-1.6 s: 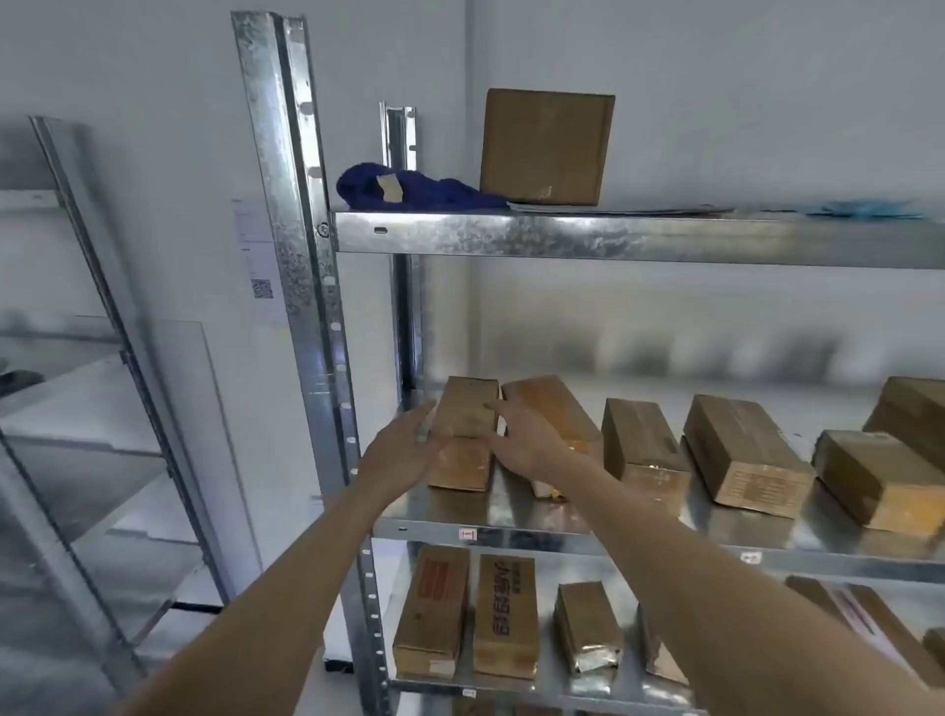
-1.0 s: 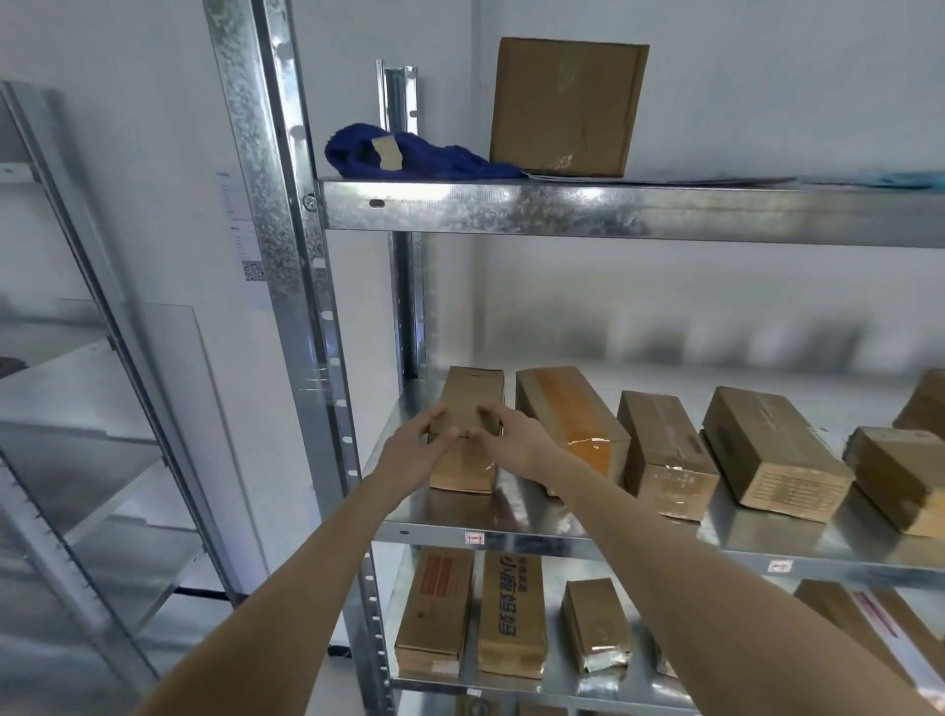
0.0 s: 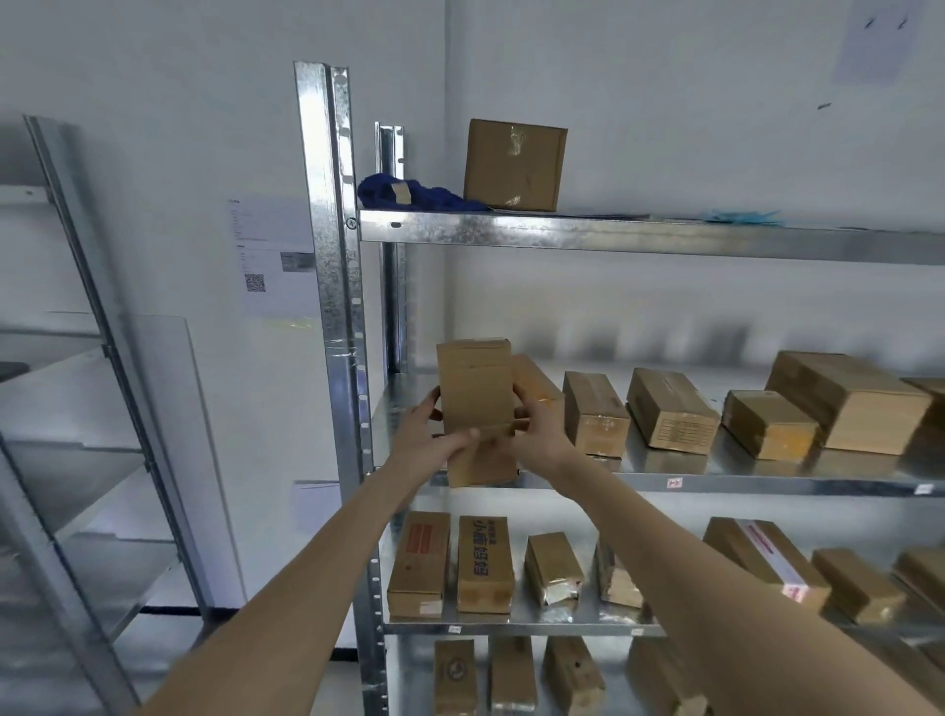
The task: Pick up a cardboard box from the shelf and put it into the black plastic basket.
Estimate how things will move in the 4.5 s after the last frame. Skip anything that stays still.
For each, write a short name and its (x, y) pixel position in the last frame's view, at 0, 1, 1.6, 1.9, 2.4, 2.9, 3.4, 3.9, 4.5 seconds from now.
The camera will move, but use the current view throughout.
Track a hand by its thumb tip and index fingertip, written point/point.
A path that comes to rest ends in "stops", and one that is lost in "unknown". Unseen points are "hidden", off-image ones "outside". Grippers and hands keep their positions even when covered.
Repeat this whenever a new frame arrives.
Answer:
cardboard box with green note: (478, 410) (631, 424) (576, 474) (481, 528) (333, 605) (281, 666) outside outside outside
left hand: (482, 429)/(452, 385) (615, 432)/(570, 390) (540, 491)/(525, 445) (465, 572)/(438, 520) (313, 635)/(297, 593) (229, 709)/(231, 671) outside outside outside
right hand: (484, 443)/(501, 379) (635, 440)/(636, 395) (584, 510)/(582, 437) (476, 599)/(479, 492) (319, 673)/(346, 562) outside/(297, 642) outside outside outside

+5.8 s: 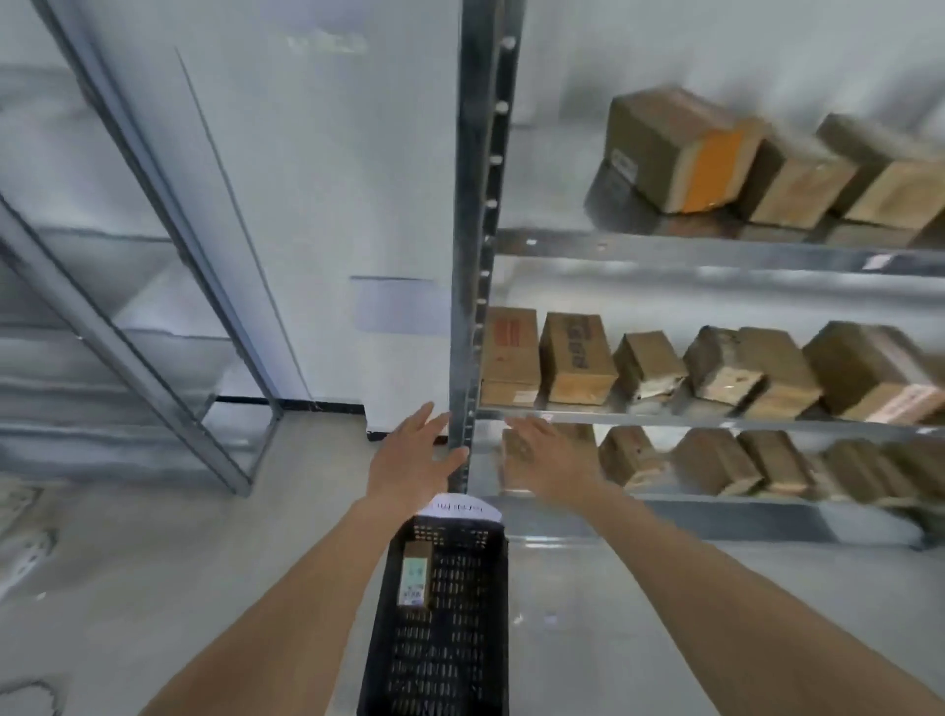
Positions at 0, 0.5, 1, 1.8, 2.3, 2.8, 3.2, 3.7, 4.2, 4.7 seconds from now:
cardboard box with wide orange tape: (682, 149) (682, 149) (682, 149) (682, 149) (669, 148) (674, 128) (686, 112) (756, 114) (900, 84) (927, 114)
left hand: (466, 443)/(451, 404) (733, 296)/(680, 222) (812, 110)/(752, 46) (736, 124)/(697, 85) (727, 112)/(684, 98) (725, 90)/(689, 70) (730, 136)/(671, 73) (835, 43)/(753, 34) outside/(940, 44) outside
right hand: (498, 457)/(502, 420) (839, 300)/(830, 228) (902, 143)/(895, 84) (772, 129)/(765, 93) (732, 111)/(721, 101) (737, 82)/(729, 78) (736, 145)/(774, 67) (866, 59)/(862, 49) outside outside

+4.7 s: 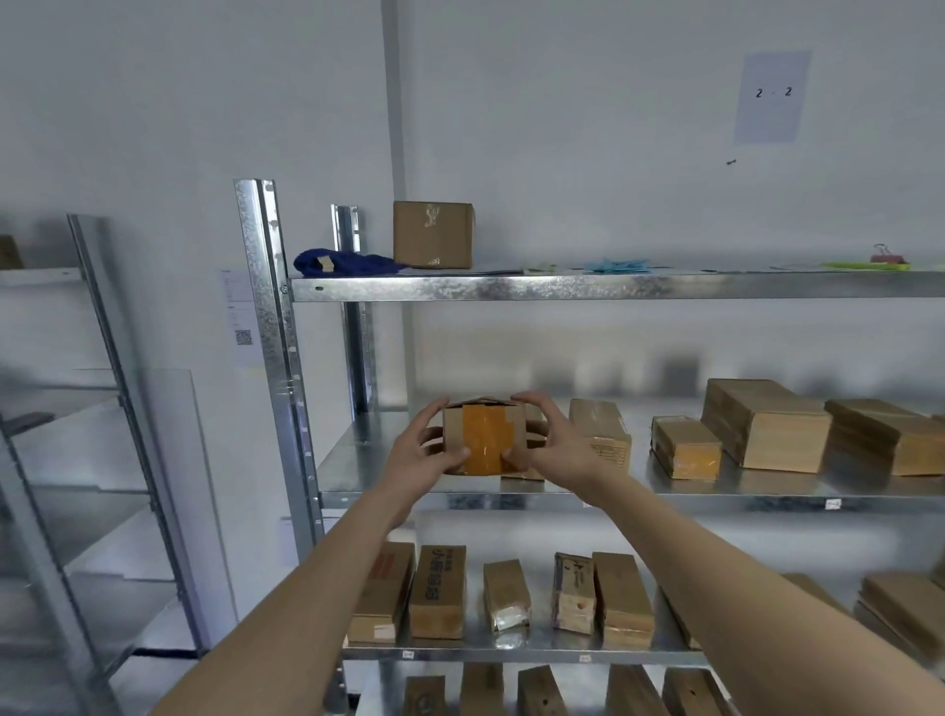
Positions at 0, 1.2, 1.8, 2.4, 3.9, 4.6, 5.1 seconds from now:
cardboard box with wide orange tape: (484, 437) (448, 442) (447, 439) stops
cardboard box with blue note: (521, 472) (521, 472) (521, 472) (521, 472) (523, 415) (531, 416) (547, 399)
left hand: (472, 449)/(450, 397) (432, 435)/(425, 420) (449, 401)/(443, 385) (526, 431)/(511, 413) (519, 443)/(503, 405) (503, 388)/(502, 404) (543, 412)/(514, 378)
right hand: (497, 451)/(509, 399) (452, 434)/(459, 423) (484, 405)/(492, 390) (533, 426)/(539, 412) (538, 458)/(550, 406) (550, 384)/(559, 401) (566, 416)/(581, 354)

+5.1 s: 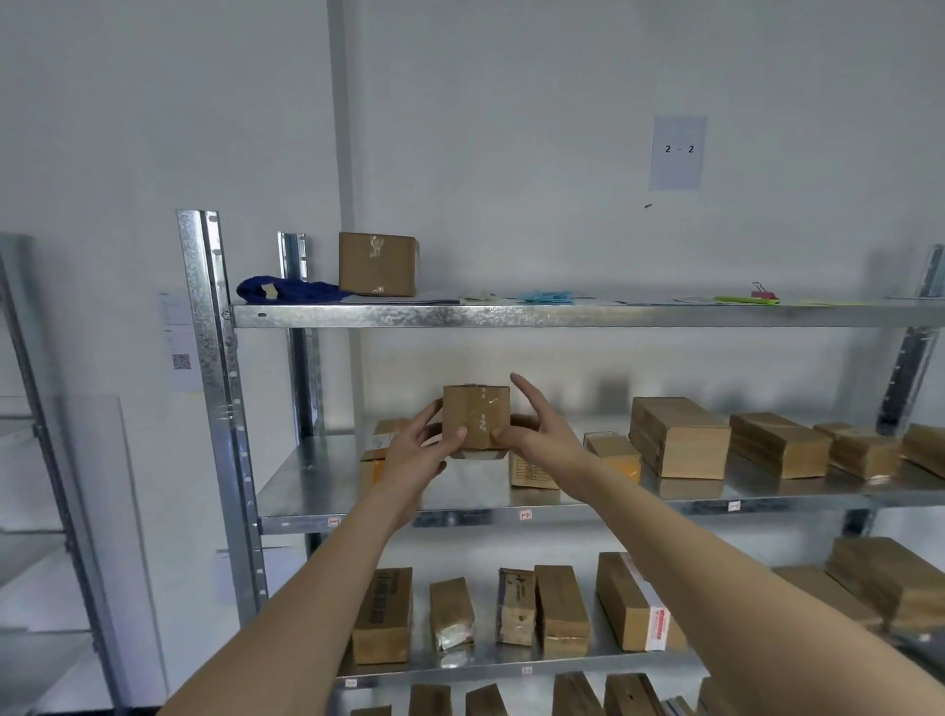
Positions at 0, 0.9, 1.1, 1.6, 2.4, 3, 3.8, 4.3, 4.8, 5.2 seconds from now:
cardboard box with blue note: (477, 418) (433, 490) (375, 521) (139, 623) outside outside outside outside outside outside
left hand: (468, 429)/(445, 399) (416, 503)/(414, 478) (352, 547)/(347, 517) (78, 665)/(91, 632) outside outside outside outside outside (246, 710)/(257, 675)
right hand: (490, 432)/(505, 376) (447, 504)/(450, 467) (375, 544)/(390, 496) (84, 707)/(160, 596) outside/(220, 706) outside outside outside outside outside/(305, 691)

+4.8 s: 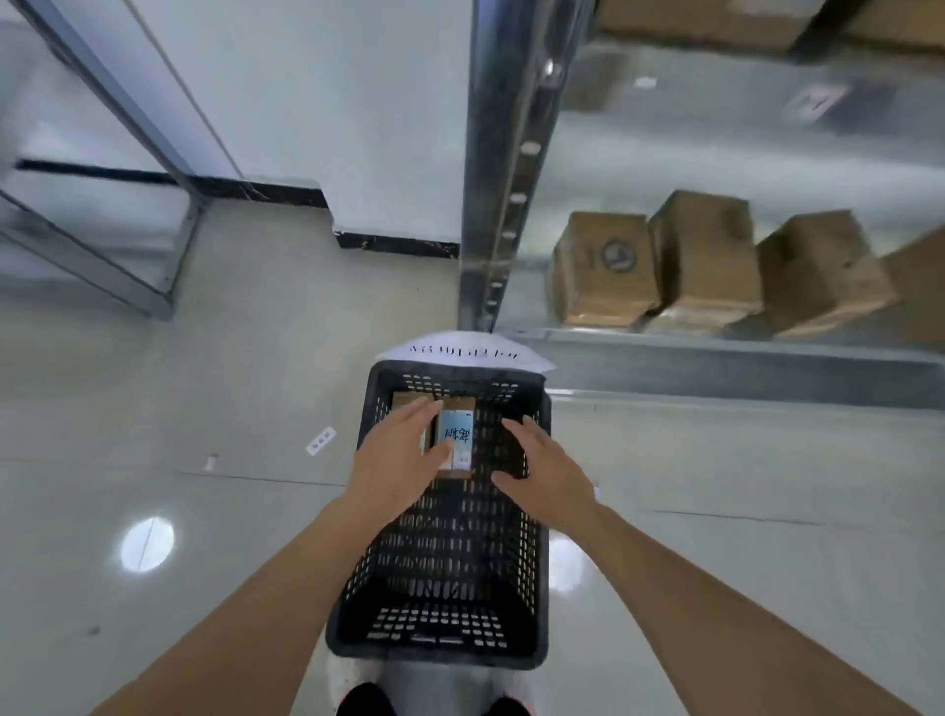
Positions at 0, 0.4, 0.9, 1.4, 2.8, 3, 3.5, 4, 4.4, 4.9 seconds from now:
right hand: (491, 471)/(505, 416) outside unknown

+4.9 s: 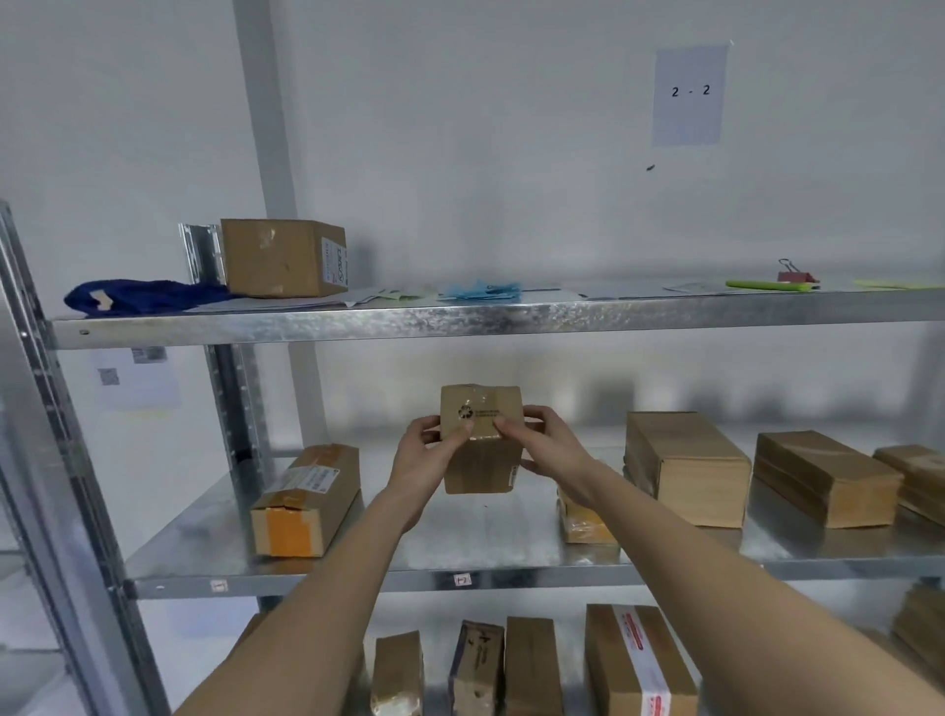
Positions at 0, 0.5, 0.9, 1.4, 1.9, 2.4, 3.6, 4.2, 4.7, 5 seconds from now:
cardboard box with clear tape and printed logo: (481, 437) (467, 442) (464, 465) (461, 497) stops
small cardboard box with yellow tape: (586, 521) (586, 521) (586, 521) (586, 521) (586, 521) (586, 521) (584, 461) (593, 464) (599, 444) (612, 449)
left hand: (471, 420)/(449, 417) (452, 438)/(441, 426) (450, 470)/(443, 448) (449, 500)/(442, 480) (450, 484)/(437, 460) (559, 478)/(542, 452) (586, 505)/(568, 445) (579, 437)/(565, 444) (606, 454)/(554, 403) (608, 452)/(588, 410)
right hand: (496, 416)/(516, 409) (480, 445)/(490, 427) (476, 475)/(479, 448) (473, 507)/(476, 481) (474, 488)/(486, 460) (594, 471)/(599, 448) (609, 493)/(620, 434) (611, 440)/(610, 431) (636, 466)/(641, 400) (642, 476)/(643, 412)

